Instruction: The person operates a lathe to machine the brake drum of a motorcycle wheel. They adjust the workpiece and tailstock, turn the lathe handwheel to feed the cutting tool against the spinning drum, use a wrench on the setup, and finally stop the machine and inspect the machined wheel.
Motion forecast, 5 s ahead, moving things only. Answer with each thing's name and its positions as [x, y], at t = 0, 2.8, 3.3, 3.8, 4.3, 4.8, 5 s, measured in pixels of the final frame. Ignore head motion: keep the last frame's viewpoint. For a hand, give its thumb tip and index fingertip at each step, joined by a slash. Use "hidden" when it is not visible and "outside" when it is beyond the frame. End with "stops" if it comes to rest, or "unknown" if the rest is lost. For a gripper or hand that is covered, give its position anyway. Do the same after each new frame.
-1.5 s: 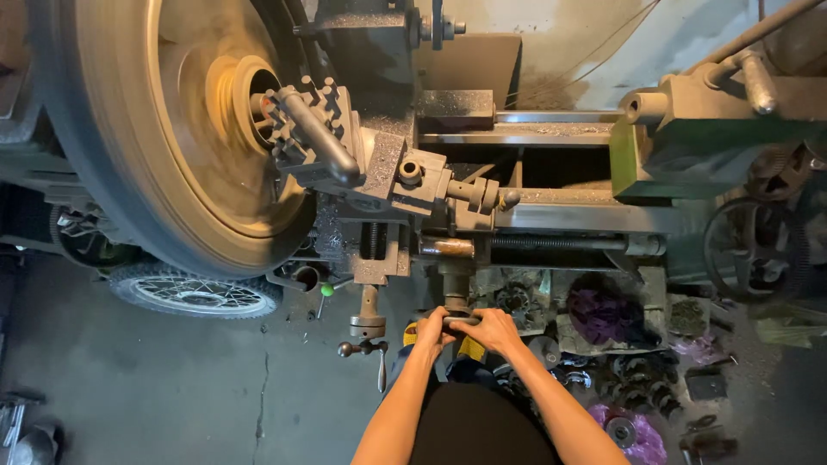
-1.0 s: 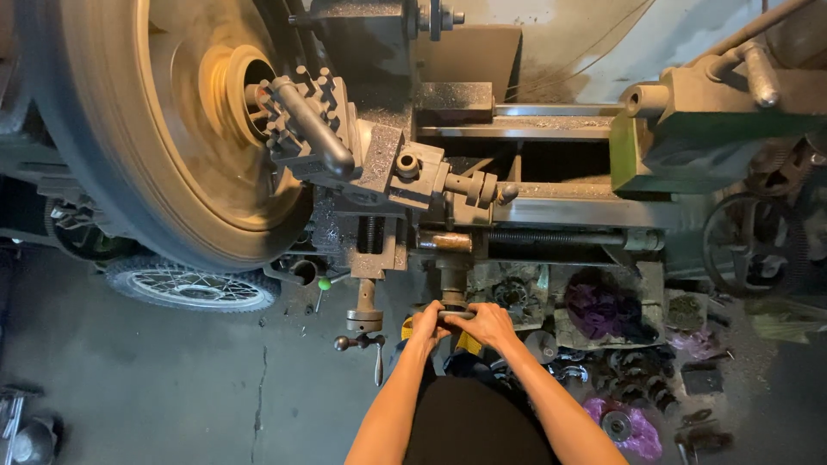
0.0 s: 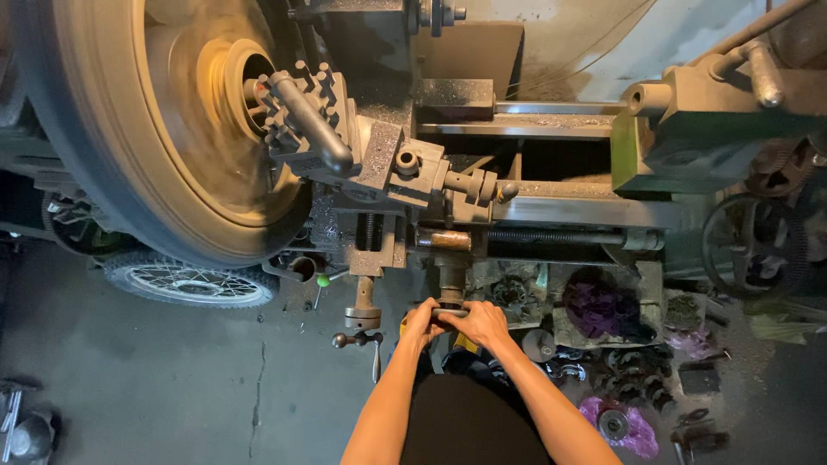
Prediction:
lathe carriage handwheel: [450, 313] [461, 307] [473, 326] stops
cross-slide ball crank handle: [359, 338] [366, 336] [375, 333] [381, 348] stops
tool post clamping lever: [311, 121] [311, 121] [311, 121] [311, 121] [320, 124] [403, 66] [434, 85]
square tool post with boring tool: [308, 116] [308, 116] [308, 116] [308, 116] [323, 131] [316, 112] [319, 106]
left hand: [436, 301]/[442, 305] [402, 318]/[397, 302] [392, 314]/[388, 298] [359, 271]/[349, 256] [344, 212]/[318, 186] [339, 175]/[316, 146] [340, 175]/[321, 145]
right hand: [441, 317]/[463, 311] [505, 343]/[500, 353] [472, 352]/[469, 362] [569, 331]/[564, 330] [403, 160]/[418, 148] [488, 30]/[497, 0] [480, 75]/[493, 59]

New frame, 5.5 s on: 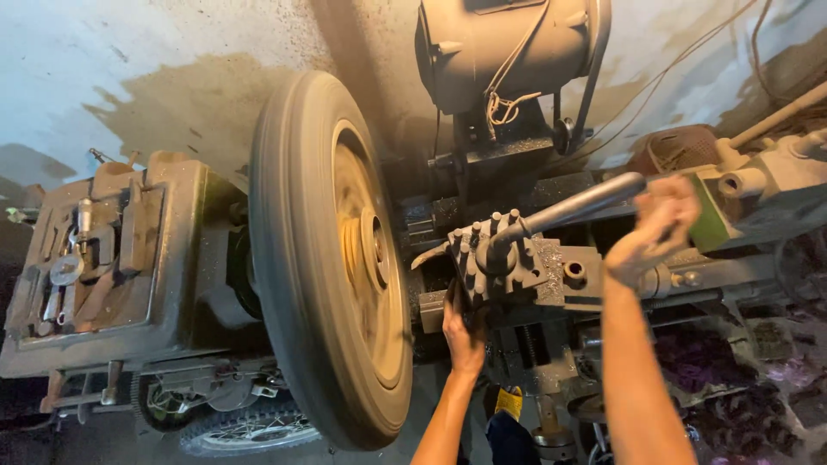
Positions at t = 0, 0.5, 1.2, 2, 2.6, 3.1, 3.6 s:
cross-slide ball crank handle: [545, 463] [545, 463] [545, 463] [545, 463] [545, 463] [545, 463] outside
tool post clamping lever: [571, 208] [547, 252] [565, 273] stops
square tool post with boring tool: [494, 260] [473, 268] [477, 259] [464, 249] [468, 260] [449, 246] [454, 243]
short metal socket tube: [591, 331] [591, 331] [600, 335] [639, 342] [629, 303] [612, 328] [602, 323]
left hand: [486, 304]/[463, 276] [468, 307]/[449, 283] [467, 306]/[445, 283] [454, 296]/[444, 295] [457, 301]/[446, 290] [449, 299]/[440, 298] [496, 456]/[524, 458]
right hand: [662, 203]/[655, 193] [546, 274]/[576, 280] [598, 353]/[594, 325] [642, 349]/[622, 336] [631, 295]/[639, 263] [620, 348]/[616, 317] [617, 354]/[608, 324]

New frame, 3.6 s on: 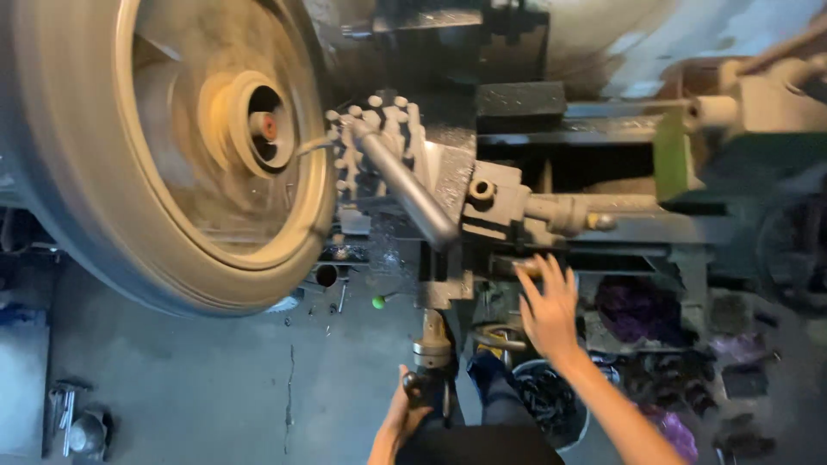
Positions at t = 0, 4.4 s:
short metal socket tube: [519, 267] [500, 259]
right hand: [523, 300]/[519, 268] [532, 324]/[527, 338]

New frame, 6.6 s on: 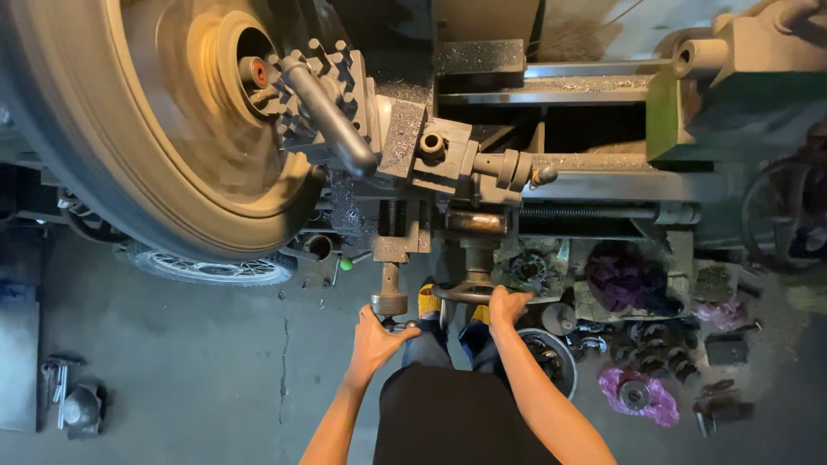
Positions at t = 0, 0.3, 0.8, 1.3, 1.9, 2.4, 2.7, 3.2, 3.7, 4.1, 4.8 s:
left hand: [418, 330]/[378, 310] [415, 332]/[378, 310] [417, 332]/[378, 310] [464, 333]/[442, 314] [484, 289]/[483, 291] [475, 290]/[480, 298] [466, 293]/[474, 298] [460, 290]/[468, 295] [487, 289]/[490, 297] [479, 290]/[484, 296] [464, 292]/[471, 298]
right hand: [502, 288]/[530, 289] [507, 290]/[514, 294] [516, 292]/[511, 294] [501, 311]/[507, 307] [487, 308]/[505, 303] [480, 311]/[504, 307] [502, 312]/[508, 303] [498, 311]/[512, 310] [490, 309]/[504, 305] [481, 308]/[501, 304] [503, 310]/[512, 306]

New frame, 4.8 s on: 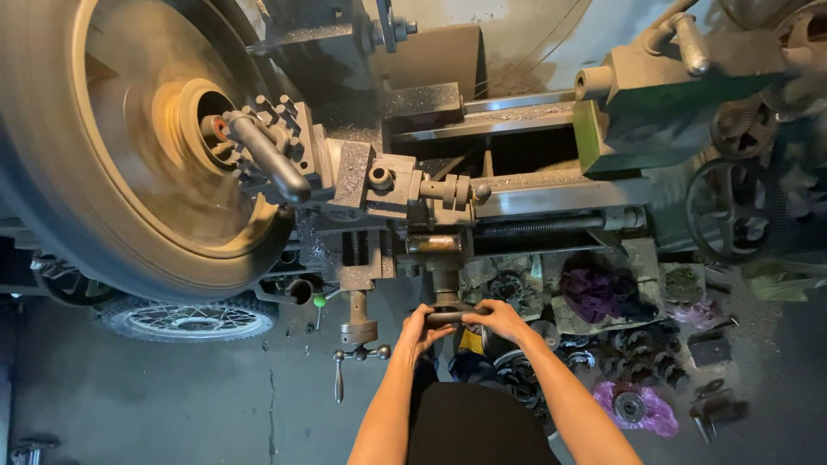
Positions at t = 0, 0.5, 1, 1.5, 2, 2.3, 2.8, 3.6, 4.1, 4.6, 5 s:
left hand: [429, 307]/[437, 313] [435, 305]/[445, 311] [449, 302]/[454, 311] [440, 304]/[446, 309] [432, 307]/[439, 312] [428, 306]/[437, 311] [443, 304]/[451, 315] [445, 302]/[446, 308] [440, 302]/[443, 311] [432, 307]/[438, 316] [427, 307]/[433, 316]
right hand: [464, 319]/[476, 316] [453, 319]/[473, 318] [449, 318]/[465, 314] [446, 321]/[463, 311] [462, 322]/[475, 319] [457, 321]/[475, 317] [448, 320]/[468, 315] [445, 317]/[461, 309] [438, 315]/[461, 313] [466, 321]/[478, 305] [458, 320]/[474, 319]

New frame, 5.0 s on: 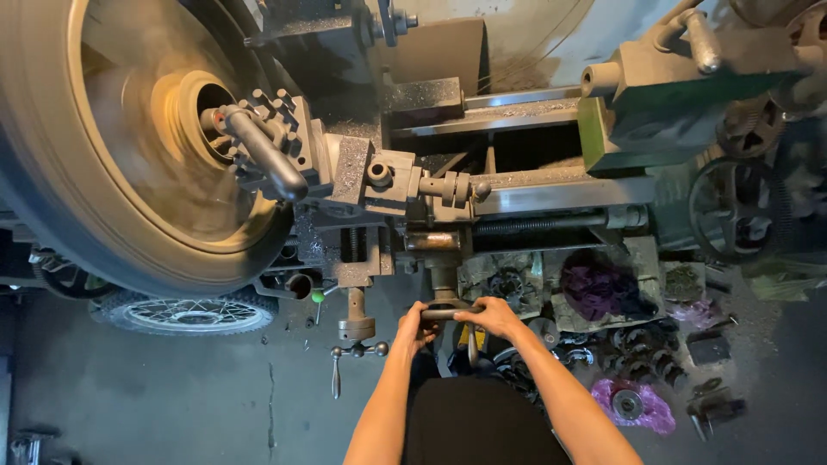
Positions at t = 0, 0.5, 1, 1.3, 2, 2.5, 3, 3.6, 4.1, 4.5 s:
left hand: [425, 303]/[431, 312] [441, 307]/[440, 315] [440, 298]/[434, 310] [434, 300]/[431, 312] [424, 302]/[426, 313] [431, 303]/[404, 313] [444, 298]/[403, 310] [429, 299]/[404, 313] [423, 303]/[411, 314] [416, 301]/[393, 311]
right hand: [456, 318]/[473, 316] [446, 317]/[470, 313] [441, 315]/[463, 311] [436, 315]/[463, 310] [462, 318]/[476, 317] [448, 319]/[470, 314] [443, 316]/[463, 307] [436, 315]/[462, 308] [460, 317]/[472, 312] [450, 316]/[470, 318]

